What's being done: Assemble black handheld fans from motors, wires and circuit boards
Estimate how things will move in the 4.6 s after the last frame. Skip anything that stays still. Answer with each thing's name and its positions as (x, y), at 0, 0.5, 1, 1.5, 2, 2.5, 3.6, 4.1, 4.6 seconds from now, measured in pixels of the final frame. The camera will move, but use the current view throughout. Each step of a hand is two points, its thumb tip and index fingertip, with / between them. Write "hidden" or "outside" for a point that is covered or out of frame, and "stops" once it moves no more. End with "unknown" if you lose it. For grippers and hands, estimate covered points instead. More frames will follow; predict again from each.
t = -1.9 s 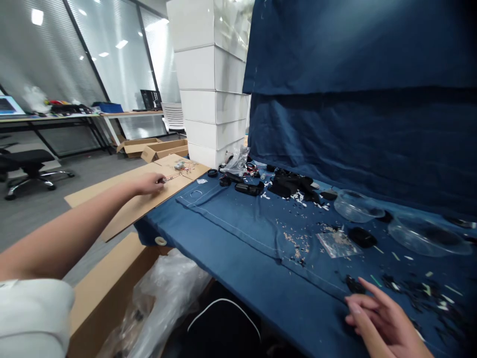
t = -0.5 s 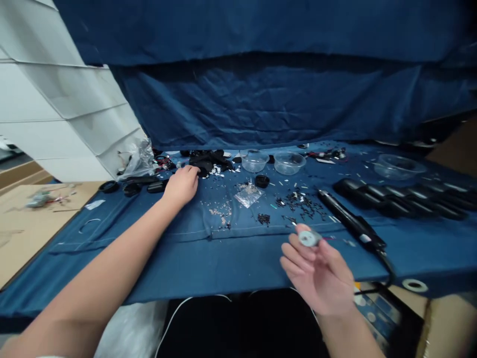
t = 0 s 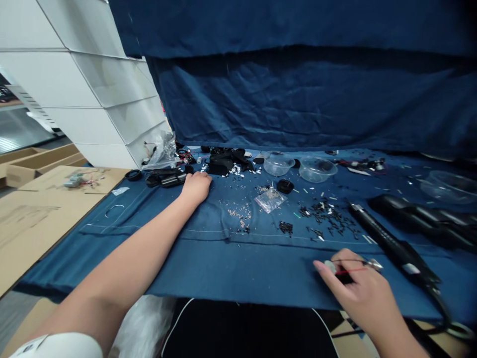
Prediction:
small silver motor with wires and circuit boards: (332, 267) (326, 265) (342, 270) (333, 272) (405, 302) (338, 279) (300, 275) hidden hidden
left hand: (212, 189)/(208, 182) (212, 188)/(208, 181) (218, 187)/(214, 181) (274, 224)/(271, 223) (283, 273)/(287, 279) (283, 273)/(283, 279) (283, 276)/(280, 264) stops
right hand: (316, 260)/(332, 273) (307, 256)/(324, 273) (325, 265)/(332, 269) (314, 268)/(322, 273) (435, 306)/(385, 301) (323, 273)/(326, 281) (284, 271)/(291, 275) unknown

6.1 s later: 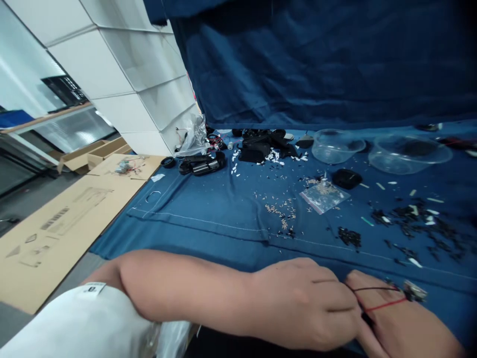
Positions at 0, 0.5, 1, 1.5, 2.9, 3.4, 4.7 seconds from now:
small silver motor with wires and circuit boards: hidden (402, 303) (373, 290) (415, 289) hidden hidden hidden
round black plastic fan housing: (347, 179) (347, 179) (347, 179) (347, 179) hidden (335, 31) hidden
tiny white plastic shaft sleeve: hidden (376, 299) (353, 288) (379, 269) hidden hidden hidden
left hand: (351, 333)/(339, 325) (349, 288)/(352, 284) (353, 296)/(348, 295) (347, 219)/(345, 207) unknown
right hand: (347, 304)/(346, 300) (425, 294)/(381, 303) (374, 281)/(355, 294) (433, 299)/(398, 268) unknown

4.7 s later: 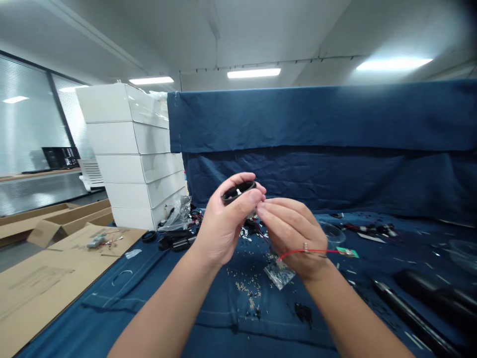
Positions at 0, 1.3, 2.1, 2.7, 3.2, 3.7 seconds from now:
round black plastic fan housing: (238, 193) (273, 235) (273, 215) (238, 262) (207, 303) (253, 357)
black corded electric screwdriver: (414, 317) (414, 317) (414, 317) (414, 317) (438, 347) (467, 355)
tiny white plastic shaft sleeve: (238, 192) (269, 230) (268, 214) (237, 262) (210, 304) hidden
left hand: (263, 192)/(253, 179) (315, 255)/(289, 208) (322, 242)/(290, 198) unknown
right hand: (266, 220)/(255, 214) (267, 237)/(262, 232) (269, 239)/(263, 225) (466, 344)/outside (432, 348)/outside outside

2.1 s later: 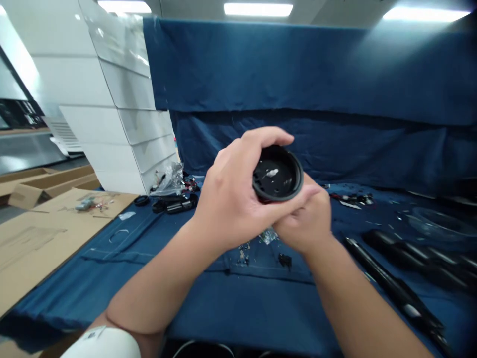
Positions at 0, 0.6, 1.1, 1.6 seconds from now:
round black plastic fan housing: (277, 175) (237, 221) (206, 256) (243, 292)
black corded electric screwdriver: (394, 286) (394, 286) (388, 282) (411, 287)
tiny white plastic shaft sleeve: (273, 173) (236, 220) (208, 256) hidden
right hand: (269, 200)/(264, 186) (408, 280)/(432, 293) (379, 283)/(418, 299) (410, 293)/(432, 294)

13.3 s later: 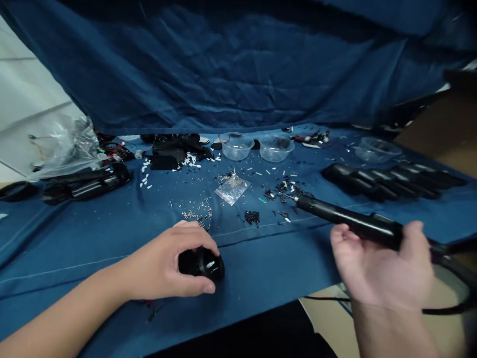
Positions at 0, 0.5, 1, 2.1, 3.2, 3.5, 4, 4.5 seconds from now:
small silver motor with wires and circuit boards: hidden (200, 257) (190, 251) (211, 249) (209, 263) (214, 261) (220, 258) (218, 265)
round black plastic fan housing: (202, 265) (201, 240) (187, 237) (210, 259) (209, 267) (209, 267) (213, 263) (211, 271)
black corded electric screwdriver: (361, 225) (327, 211) (305, 239) stops
left hand: (216, 294)/(217, 261) (211, 247)/(205, 240) (206, 230)/(198, 231) (185, 216)/(181, 223) (198, 216)/(198, 204) (204, 225)/(205, 214) (203, 259)/(227, 248) (211, 277)/(219, 267)
right hand: (416, 224)/(380, 219) (353, 225)/(325, 212) (201, 254)/(184, 257) (203, 251)/(220, 240) (221, 242)/(222, 228) (228, 240)/(234, 237) (259, 270)/(251, 265) (254, 278)/(243, 265)

